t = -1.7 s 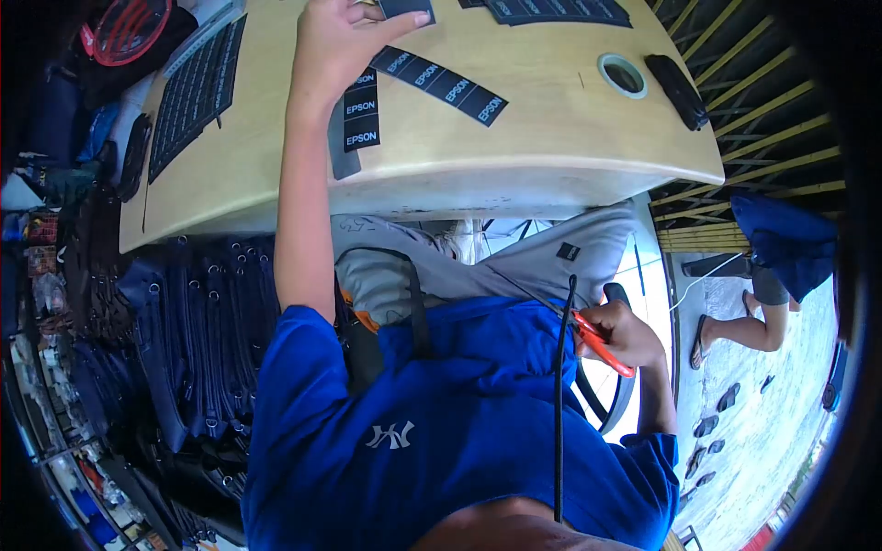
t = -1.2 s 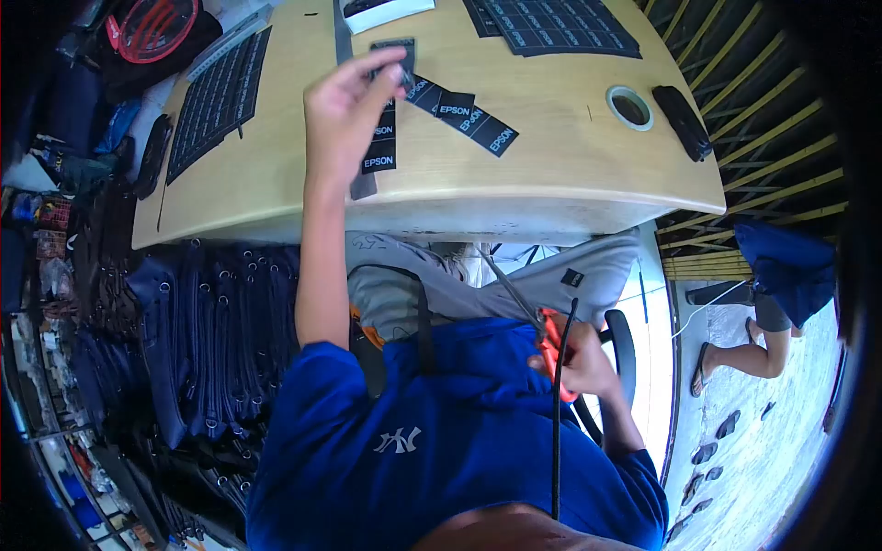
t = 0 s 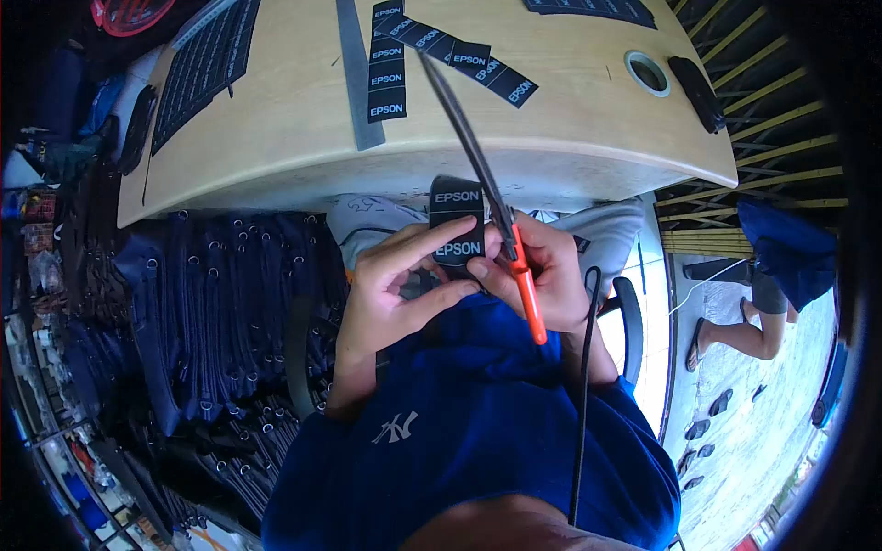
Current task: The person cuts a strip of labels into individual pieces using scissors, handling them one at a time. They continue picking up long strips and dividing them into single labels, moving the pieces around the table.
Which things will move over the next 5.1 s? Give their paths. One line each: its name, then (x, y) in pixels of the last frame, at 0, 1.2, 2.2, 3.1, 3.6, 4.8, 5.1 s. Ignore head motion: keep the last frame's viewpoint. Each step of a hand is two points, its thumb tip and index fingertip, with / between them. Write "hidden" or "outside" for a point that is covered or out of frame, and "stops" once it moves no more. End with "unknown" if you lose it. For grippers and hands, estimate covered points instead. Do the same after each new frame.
orange-handled scissors: (507, 241) (551, 311) (551, 309) (548, 292) (560, 233) (549, 269) (552, 293)
black EPSON label strip: (458, 227) (498, 212) (514, 218) (427, 27) (485, 91) (461, 197) (455, 198)
left hand: (471, 290)/(469, 219) (451, 310)/(496, 233) (460, 313)/(507, 240) (454, 48)/(438, 3) (480, 164)/(476, 104) (467, 264)/(471, 197) (453, 273)/(468, 194)
right hand: (472, 273)/(491, 258) (572, 368)/(551, 323) (546, 347)/(560, 329) (538, 325)/(561, 318) (516, 287)/(522, 261) (538, 353)/(526, 273) (554, 362)/(543, 301)

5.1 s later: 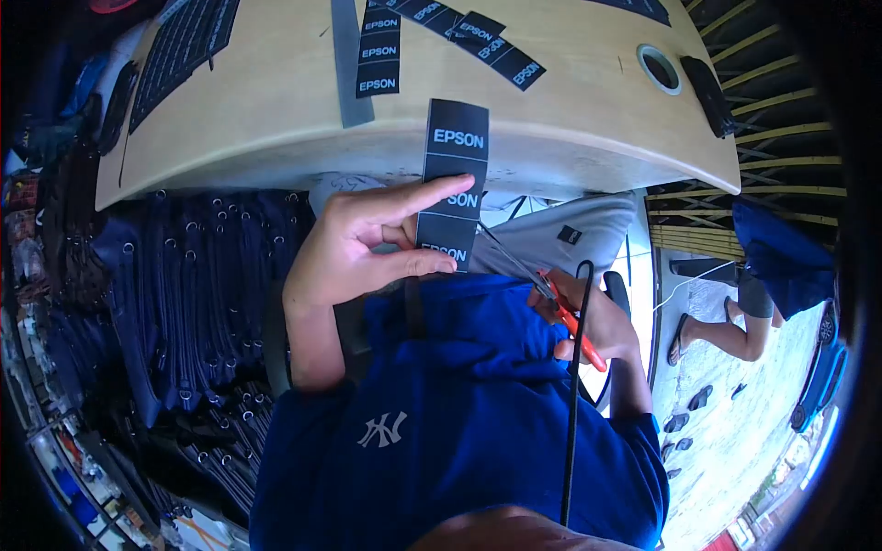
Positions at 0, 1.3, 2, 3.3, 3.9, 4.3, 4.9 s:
orange-handled scissors: (547, 289) (547, 300) (545, 304) (584, 198) (537, 243) (568, 270) (574, 296)
black EPSON label strip: (452, 186) (497, 233) (463, 162) (515, 177) (490, 222) (451, 198) (448, 221)
left hand: (445, 268)/(467, 183) (454, 306)/(503, 240) (439, 243)/(471, 154) (504, 247)/(520, 200) (491, 245)/(502, 188) (457, 229)/(458, 149) (429, 254)/(456, 178)
right hand: (547, 363)/(536, 296) (544, 346)/(557, 323) (540, 339)/(565, 323) (521, 227)/(534, 212) (495, 272)/(516, 250) (555, 330)/(548, 274) (586, 364)/(567, 303)

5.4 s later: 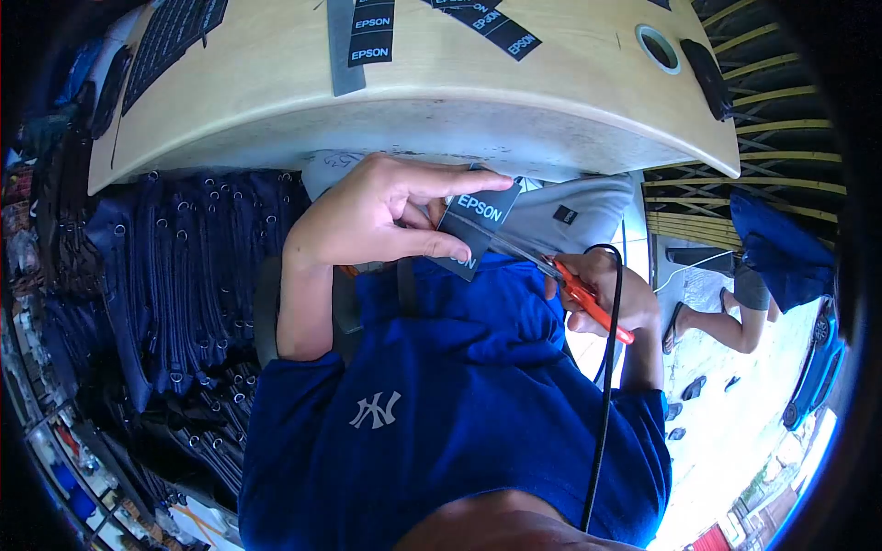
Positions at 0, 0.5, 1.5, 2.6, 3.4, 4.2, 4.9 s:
orange-handled scissors: (555, 271) (551, 269) (559, 263) (557, 251) (568, 251) (555, 215) (542, 170)
black EPSON label strip: (475, 220) (475, 221) (439, 65) outside hidden hidden hidden
black EPSON label strip: (485, 19) (485, 19) (485, 19) (485, 19) (485, 19) outside (495, 143)
left hand: (458, 249)/(501, 185) (457, 251)/(504, 192) (446, 76)/(461, 38) outside outside outside (498, 168)/(514, 66)
right hand: (563, 335)/(554, 287) (550, 319)/(561, 294) (551, 296)/(571, 294) (554, 282)/(574, 286) (563, 277)/(579, 289) (566, 280)/(524, 251) (495, 200)/(521, 174)

